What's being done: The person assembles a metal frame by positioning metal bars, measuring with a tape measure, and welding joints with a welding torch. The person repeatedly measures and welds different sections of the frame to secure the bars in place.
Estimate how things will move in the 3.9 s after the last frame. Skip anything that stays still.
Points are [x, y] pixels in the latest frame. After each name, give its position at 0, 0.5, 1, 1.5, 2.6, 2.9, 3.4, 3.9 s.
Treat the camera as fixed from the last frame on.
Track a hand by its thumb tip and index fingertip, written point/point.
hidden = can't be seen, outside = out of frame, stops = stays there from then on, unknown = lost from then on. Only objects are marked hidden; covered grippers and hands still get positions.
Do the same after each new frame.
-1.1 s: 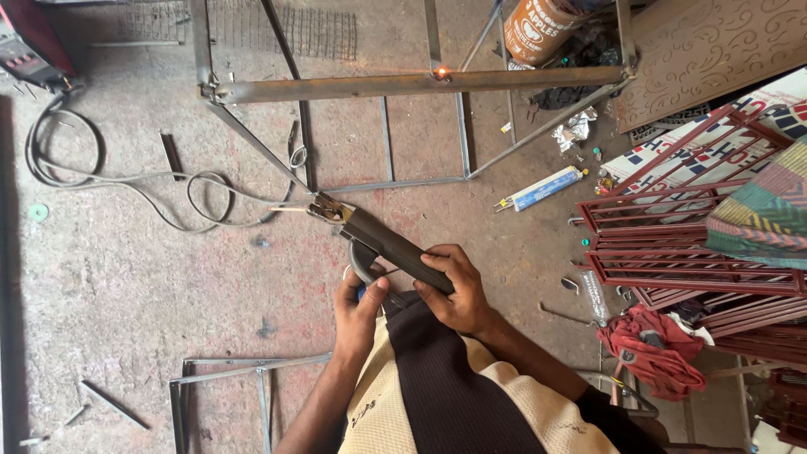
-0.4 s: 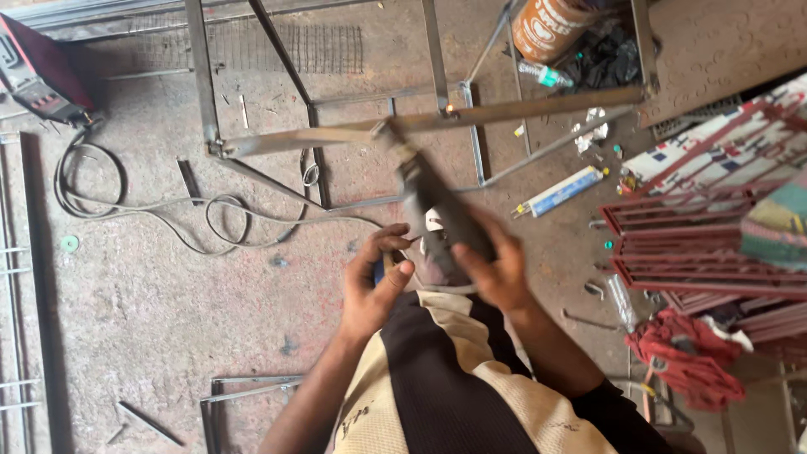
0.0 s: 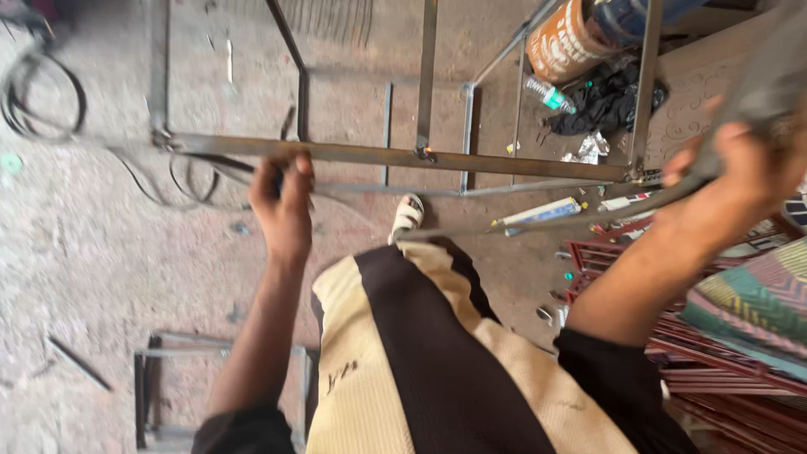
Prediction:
black welding electrode holder: [760, 95] outside outside outside outside outside [691, 127] [673, 129]
blue tape measure: [276, 183] [312, 102] [315, 88] [317, 91] [319, 92] [319, 91] [335, 78] [345, 83]
left hand: [302, 164]/[305, 161] [335, 76]/[317, 73] [335, 68]/[319, 67] [334, 71]/[320, 70] [337, 73]/[321, 73] [334, 69]/[320, 67] [359, 63]/[348, 63] [367, 71]/[354, 69]
right hand: [738, 140]/[784, 100] outside outside outside outside outside [651, 152]/[699, 139] [628, 145]/[675, 141]

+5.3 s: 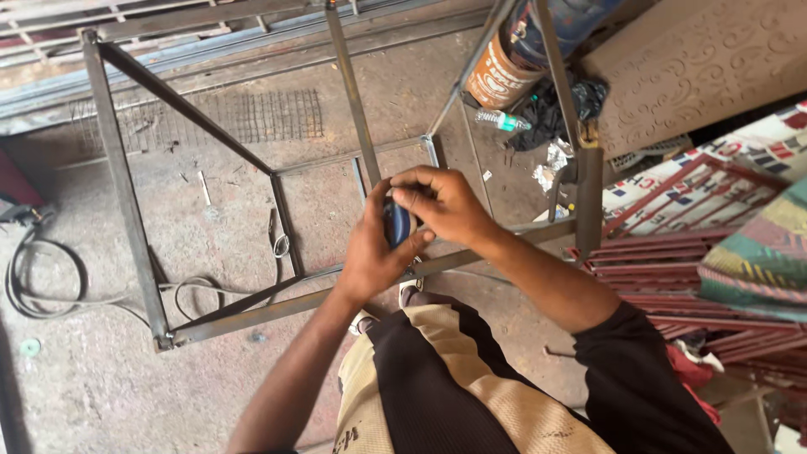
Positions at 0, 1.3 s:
blue tape measure: [397, 222] [237, 39]
left hand: [429, 237]/[386, 179] [242, 37]/[224, 33]
right hand: [397, 198]/[393, 187] outside

